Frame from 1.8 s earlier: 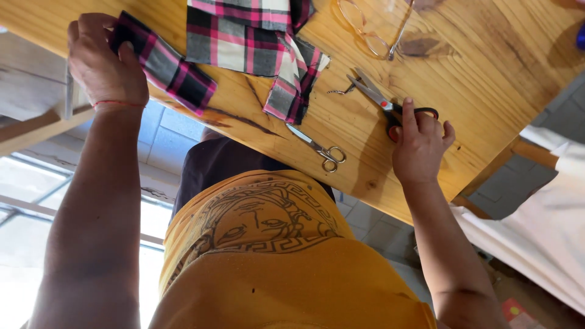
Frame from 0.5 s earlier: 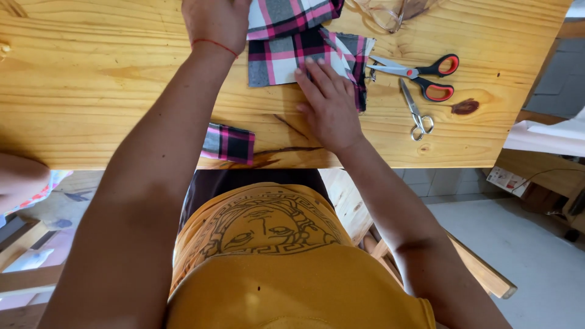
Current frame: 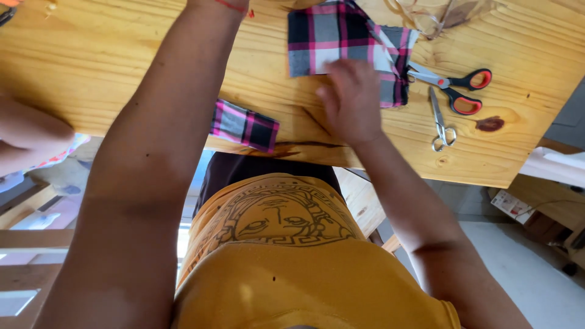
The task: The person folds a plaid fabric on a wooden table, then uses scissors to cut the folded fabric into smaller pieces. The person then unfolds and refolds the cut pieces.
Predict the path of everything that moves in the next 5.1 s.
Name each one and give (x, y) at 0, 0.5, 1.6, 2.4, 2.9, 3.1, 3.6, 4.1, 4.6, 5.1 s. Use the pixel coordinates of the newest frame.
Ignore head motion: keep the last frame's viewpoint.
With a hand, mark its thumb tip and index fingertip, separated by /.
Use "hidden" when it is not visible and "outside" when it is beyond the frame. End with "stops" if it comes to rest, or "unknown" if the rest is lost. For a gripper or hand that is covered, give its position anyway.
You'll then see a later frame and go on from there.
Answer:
narrow plaid fabric strip: (243, 126) (260, 108) (298, 128) (322, 128) (343, 128) (330, 119) (327, 156) (265, 112) (256, 107) (253, 106)
large plaid fabric piece: hidden hidden (269, 35) outside (245, 35) (255, 63) (259, 71) stops
right hand: (320, 91)/(325, 68) (286, 119)/(289, 115) (292, 95)/(295, 92) (385, 1)/outside (368, 97)/(352, 108) (312, 131)/(305, 131) (336, 169)/(321, 133) (299, 119)/(303, 100) (308, 140)/(306, 109) (286, 141)/(289, 115)

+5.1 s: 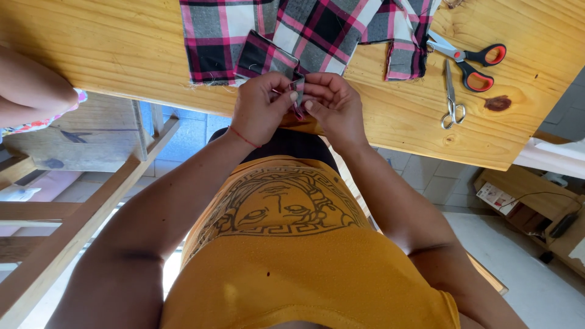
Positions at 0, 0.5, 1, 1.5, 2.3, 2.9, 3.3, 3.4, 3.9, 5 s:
narrow plaid fabric strip: (271, 63) (280, 69) (283, 70) (283, 68) (257, 75) (254, 58) (260, 34) (254, 38) (263, 67) (262, 69)
left hand: (296, 92)/(295, 91) (303, 115)/(308, 95) (313, 107)/(308, 104) (309, 101)/(309, 101) (167, 67)/(168, 70) (178, 54)/(169, 51) (168, 28)/(169, 17) (165, 31)/(163, 25) (176, 60)/(184, 66) (173, 61)/(182, 40)
right hand: (304, 104)/(309, 76) (318, 118)/(322, 79) (324, 125)/(324, 85) (317, 116)/(322, 83) (336, 96)/(349, 84) (348, 81)/(353, 73) (356, 57)/(359, 49) (357, 62)/(361, 57) (342, 94)/(338, 91) (348, 82)/(346, 68)

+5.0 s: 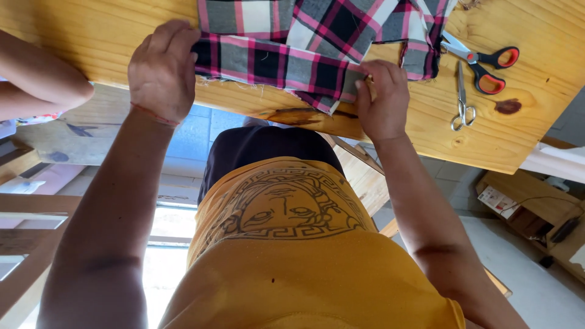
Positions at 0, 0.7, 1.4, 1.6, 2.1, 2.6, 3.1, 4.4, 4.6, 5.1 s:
narrow plaid fabric strip: (277, 66) (276, 86) (273, 100) (273, 101) (268, 108) (268, 106) (270, 105) (272, 105) (272, 106) (274, 100)
left hand: (188, 55)/(198, 34) (191, 71)/(202, 73) (206, 85)/(205, 58) (206, 85)/(206, 80) (201, 89)/(198, 81) (195, 80)/(194, 77) (194, 74)/(194, 74) (224, 93)/(222, 104) (216, 91)/(215, 103) (213, 92)/(211, 104)
right hand: (362, 81)/(360, 66) (360, 111)/(351, 113) (342, 112)/(350, 104) (348, 120)/(348, 114) (335, 126)/(342, 116) (342, 117)/(346, 112) (348, 109)/(352, 106) (320, 131)/(322, 116) (328, 125)/(328, 126) (338, 122)/(335, 124)

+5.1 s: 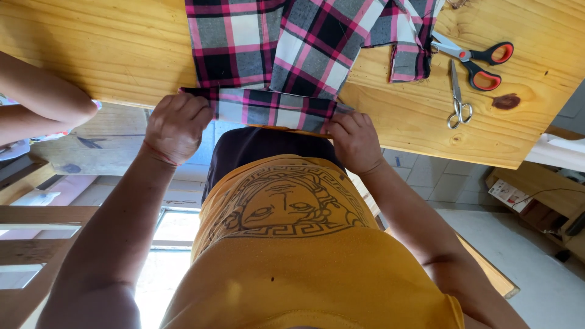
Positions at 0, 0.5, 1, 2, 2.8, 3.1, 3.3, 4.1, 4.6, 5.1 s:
left hand: (206, 105)/(205, 115) (215, 85)/(218, 86) (210, 92)/(210, 98) (234, 148)/(229, 88) (212, 85)/(193, 83) (202, 83)/(196, 85) (201, 78)/(199, 78) (212, 80)/(194, 68) (200, 105)/(196, 96) (204, 91)/(196, 80)
right hand: (330, 127)/(327, 128) (316, 111)/(318, 98) (317, 118)/(315, 112) (293, 157)/(296, 107) (322, 99)/(334, 108) (333, 96)/(338, 102) (337, 95)/(345, 87) (331, 100)/(353, 78) (339, 125)/(351, 96) (326, 108)/(339, 105)

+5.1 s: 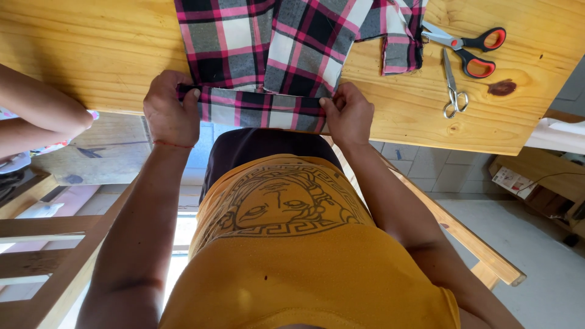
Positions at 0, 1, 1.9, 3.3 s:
left hand: (196, 92)/(187, 81) (204, 103)/(182, 89) (188, 106)/(187, 102) (165, 92)/(165, 92)
right hand: (320, 102)/(334, 97) (329, 114)/(344, 100) (342, 116)/(344, 105) (339, 106)/(343, 109)

